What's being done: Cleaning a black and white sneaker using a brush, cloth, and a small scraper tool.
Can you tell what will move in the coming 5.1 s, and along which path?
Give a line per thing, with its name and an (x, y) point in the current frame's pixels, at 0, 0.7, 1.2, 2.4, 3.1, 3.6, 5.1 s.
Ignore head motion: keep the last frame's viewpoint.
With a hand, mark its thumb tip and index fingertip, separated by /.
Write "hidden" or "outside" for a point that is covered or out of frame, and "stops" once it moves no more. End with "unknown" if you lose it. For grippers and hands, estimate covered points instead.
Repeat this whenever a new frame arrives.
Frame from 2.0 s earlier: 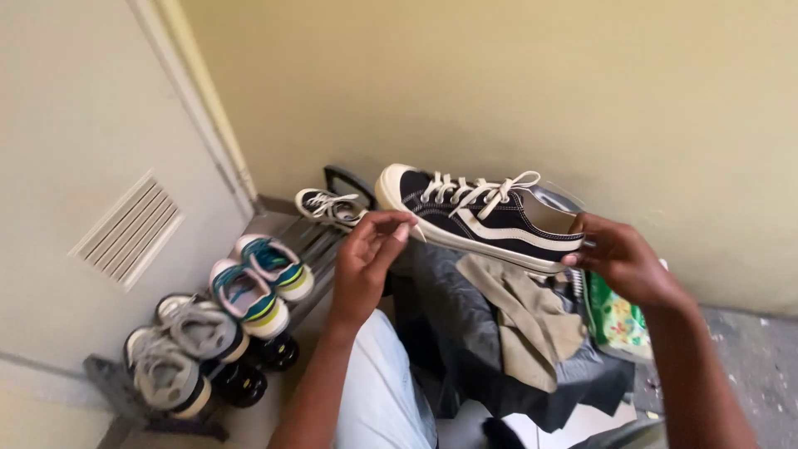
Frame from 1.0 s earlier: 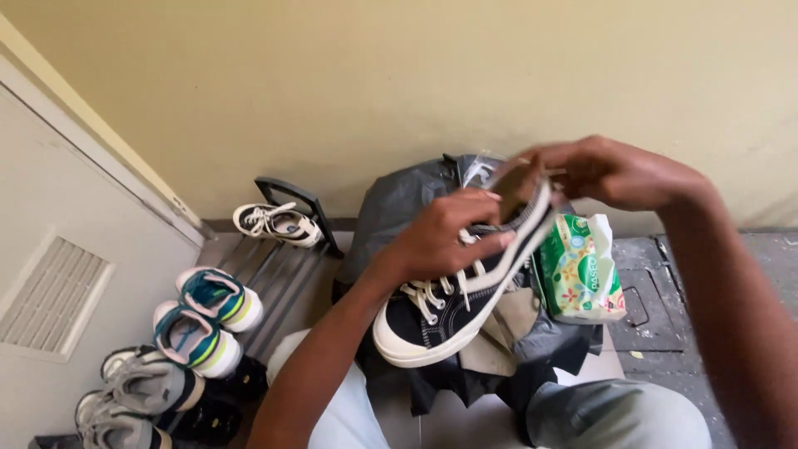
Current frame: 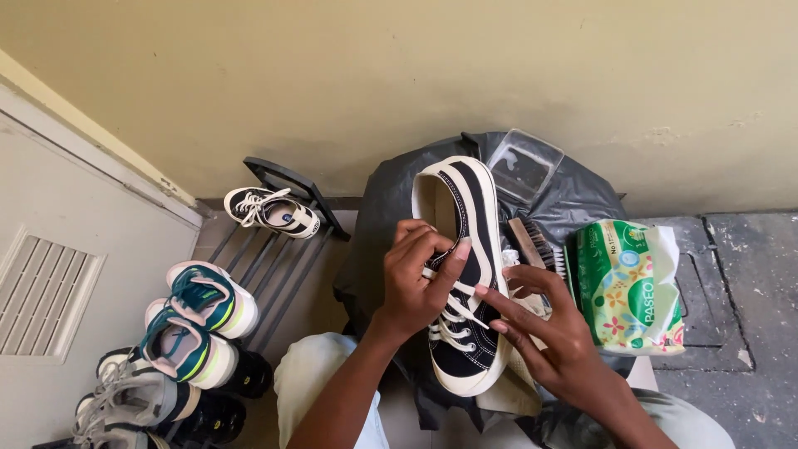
black and white sneaker: (464, 277) (432, 266) (443, 280) (446, 290) (437, 295) (437, 294) (441, 328)
green plastic brush: (561, 264) (563, 269) (563, 163) (542, 241) (493, 302) (499, 285) (510, 299)
left hand: (466, 248)/(452, 261) (427, 225)/(422, 241) (453, 234)/(442, 251) (437, 231)/(419, 255) (440, 239)/(423, 266) (437, 239)/(424, 266) (453, 274)/(439, 291)
right hand: (502, 322)/(485, 289) (572, 307)/(573, 290) (579, 179)/(578, 178) (556, 267)/(545, 240) (516, 318)/(498, 305) (518, 309)/(506, 283) (537, 318)/(531, 315)

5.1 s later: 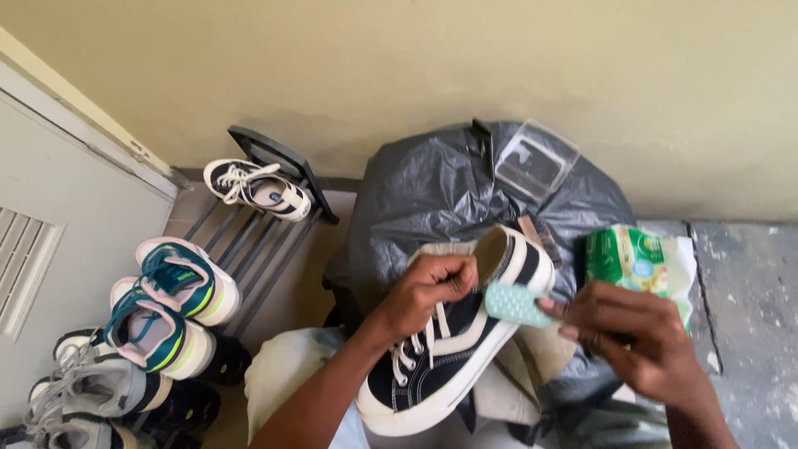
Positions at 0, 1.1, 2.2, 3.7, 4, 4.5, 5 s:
black and white sneaker: (455, 337) (451, 310) (450, 307) (445, 301) (452, 306) (463, 317) (462, 322)
green plastic brush: (534, 309) (489, 318) (518, 280) hidden (594, 302) stops
crumpled white tissue: (514, 262) (514, 262) hidden (514, 256) (526, 256) (554, 257) (531, 252)
left hand: (472, 278)/(455, 296) (454, 240)/(433, 266) (451, 241)/(427, 271) (445, 237)/(431, 268) (459, 247)/(442, 276) (486, 268)/(451, 289) (505, 285)/(467, 302)
right hand: (565, 334)/(557, 330) (547, 346)/(521, 342) (542, 305)/(534, 277) (531, 284)/(509, 255) (512, 267)/(513, 268) (551, 265)/(547, 245) (543, 265)/(535, 242)

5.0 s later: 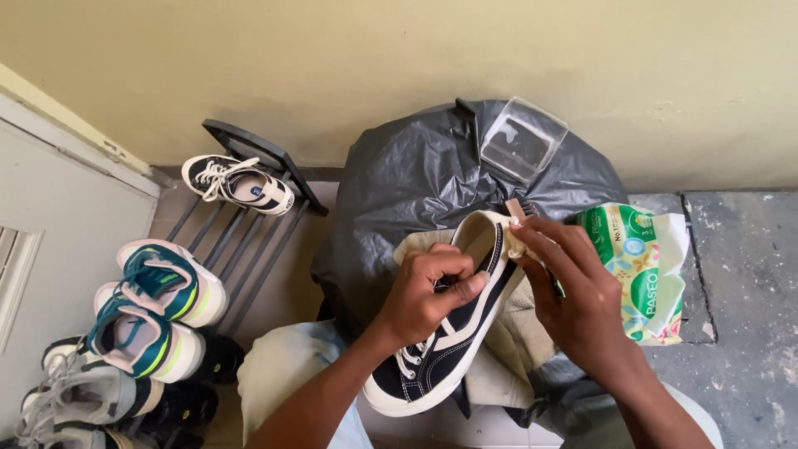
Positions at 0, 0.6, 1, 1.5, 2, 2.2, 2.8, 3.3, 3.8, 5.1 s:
black and white sneaker: (443, 318) (445, 318) (437, 304) (442, 304) (445, 302) (446, 306) (465, 329) (454, 314) (457, 315) (444, 303)
crumpled white tissue: (514, 239) (478, 281) (445, 317) (448, 317) (452, 318) (454, 318) (549, 237) (569, 248) (605, 244) (500, 286)
left hand: (485, 278)/(448, 296) (471, 263)/(446, 291) (446, 244)/(415, 274) (443, 240)/(413, 274) (445, 244)/(413, 275) (448, 250)/(422, 279) (488, 287)/(452, 312) (449, 278)/(426, 298) (451, 282)/(421, 299) (419, 248)/(404, 258)
right hand: (524, 254)/(515, 230) (495, 290)/(476, 276) (471, 335)/(448, 312) (453, 352)/(433, 329) (440, 359)/(431, 339) (478, 329)/(457, 306) (554, 231)/(548, 229) (560, 249)/(562, 243) (603, 240)/(554, 230) (503, 289)/(499, 276)

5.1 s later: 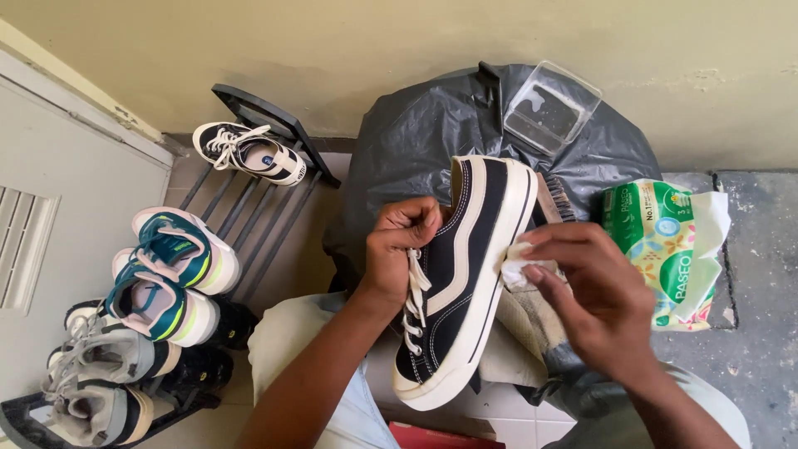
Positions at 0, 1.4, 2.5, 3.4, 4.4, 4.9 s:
black and white sneaker: (461, 282) (457, 279) (408, 242) (419, 231) (416, 244) (412, 248)
green plastic brush: hidden hidden (594, 251) (567, 101) (608, 126) (479, 307)
crumpled white tissue: (524, 267) (526, 239) hidden hidden hidden hidden
left hand: (437, 224)/(420, 233) (448, 231)/(429, 244) (370, 194)/(346, 210) (388, 174)/(373, 200) (389, 180)/(356, 204) (387, 176)/(354, 198)
right hand: (526, 270)/(523, 256) (531, 253)/(532, 241) (627, 270)/(631, 281) (596, 150)/(582, 132) (622, 166)/(632, 153) (519, 326)/(531, 303)

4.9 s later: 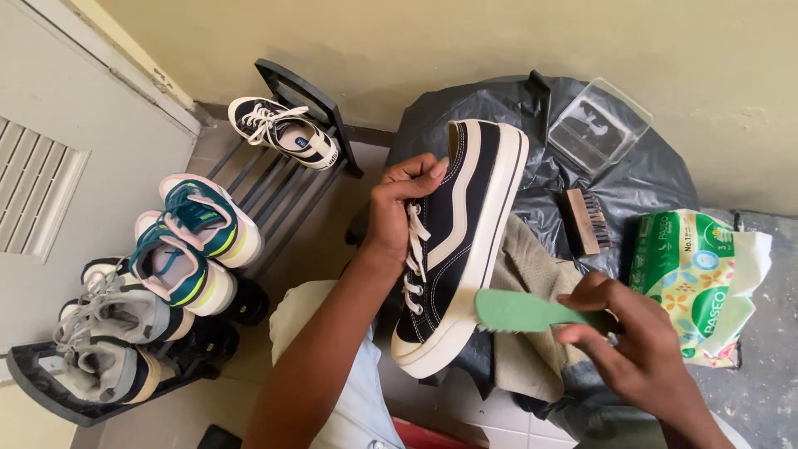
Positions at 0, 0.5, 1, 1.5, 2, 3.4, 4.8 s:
black and white sneaker: (459, 247) (464, 253) (472, 265) (477, 273) (482, 274) (476, 266) (490, 280)
green plastic brush: (539, 314) (534, 295) (559, 282) (558, 301) (643, 235) (525, 347) (601, 274)
left hand: (444, 172)/(407, 190) (455, 181)/(419, 202) (465, 195)/(431, 212) (463, 210)/(444, 213) (488, 229)/(453, 237) (472, 204)/(434, 215) (500, 233)/(456, 240)
right hand: (558, 338)/(570, 317) (548, 317)/(560, 299) (568, 300)/(587, 291) (563, 314)/(576, 313) (640, 256)/(661, 260) (525, 348)/(543, 356) (597, 286)/(619, 297)

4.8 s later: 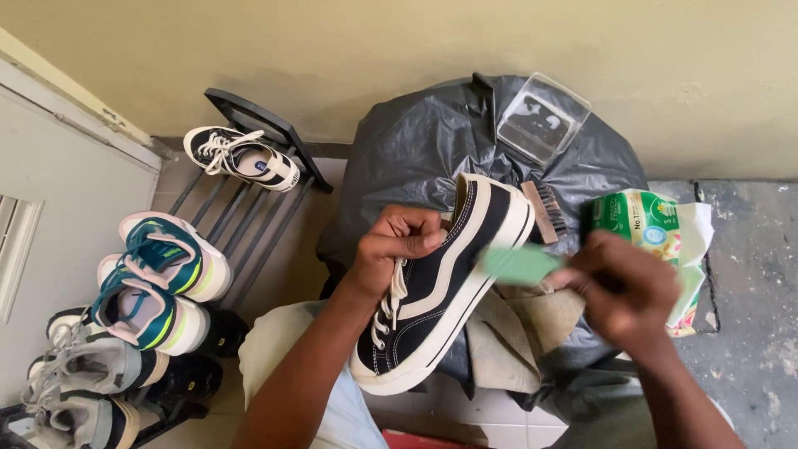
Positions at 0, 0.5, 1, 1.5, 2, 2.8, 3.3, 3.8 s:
black and white sneaker: (441, 284) (411, 265) (390, 250) (386, 248) (427, 278) (441, 307) (427, 288) (420, 260)
green plastic brush: (534, 267) (623, 200) (576, 240) stops
beige cloth: (514, 331) (514, 331) (479, 319) (496, 327) (568, 276) hidden (494, 297) (471, 312)
left hand: (444, 237)/(405, 249) (389, 216)/(366, 226) (362, 191)/(347, 207) (354, 198)/(338, 206) (421, 216)/(384, 239) (463, 239)/(436, 264) (430, 207)/(397, 234) (409, 190)/(376, 218)
right hand: (547, 276)/(569, 284) (639, 207)/(656, 232) (499, 294)/(516, 299) (546, 316)/(537, 320) (603, 252)/(600, 230) (514, 296)/(510, 237) (466, 336)/(458, 287) (427, 403)/(414, 351)

